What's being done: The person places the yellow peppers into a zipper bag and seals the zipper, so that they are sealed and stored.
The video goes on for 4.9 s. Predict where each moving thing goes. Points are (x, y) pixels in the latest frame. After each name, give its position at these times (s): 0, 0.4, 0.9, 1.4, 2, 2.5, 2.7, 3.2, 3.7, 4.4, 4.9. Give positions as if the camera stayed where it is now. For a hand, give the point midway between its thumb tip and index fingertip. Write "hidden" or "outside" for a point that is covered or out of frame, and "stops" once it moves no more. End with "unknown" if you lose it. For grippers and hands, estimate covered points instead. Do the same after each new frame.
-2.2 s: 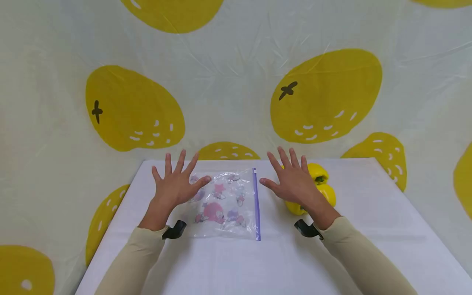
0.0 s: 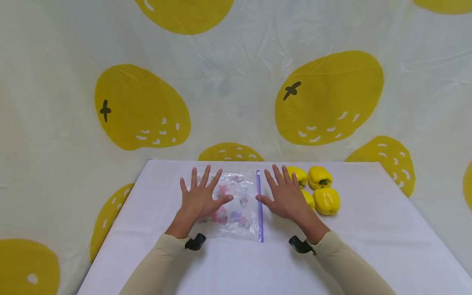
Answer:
right hand: (266, 185) (266, 187) (266, 191) (263, 195) unknown

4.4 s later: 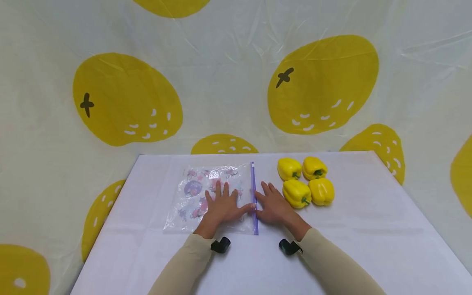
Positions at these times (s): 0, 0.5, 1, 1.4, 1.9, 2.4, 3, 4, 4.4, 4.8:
yellow bell pepper: (296, 193) (296, 193) (296, 193) (296, 193) (296, 193) (296, 193) (296, 193) (293, 190) (288, 189) (282, 191)
left hand: (250, 198) (257, 197) (237, 188) (231, 187) (229, 188) (232, 192) stops

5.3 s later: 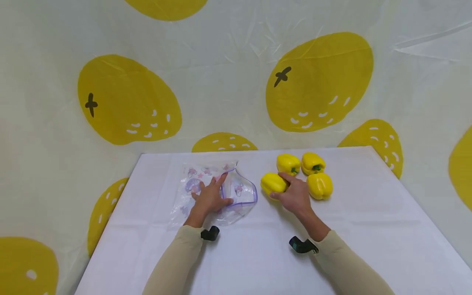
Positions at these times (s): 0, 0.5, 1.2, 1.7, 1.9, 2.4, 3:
yellow bell pepper: (274, 185) (266, 186) (257, 187) (249, 189) (245, 190) (241, 186) (242, 184)
right hand: (280, 184) (272, 183) (262, 185) (254, 187) (250, 188) (244, 186) (248, 184)

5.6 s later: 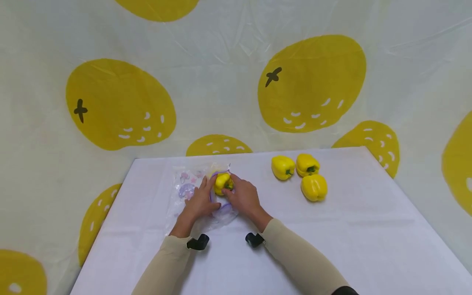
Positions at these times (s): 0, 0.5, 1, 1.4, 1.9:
yellow bell pepper: (223, 184) (222, 183) (220, 180) (218, 179) (214, 177)

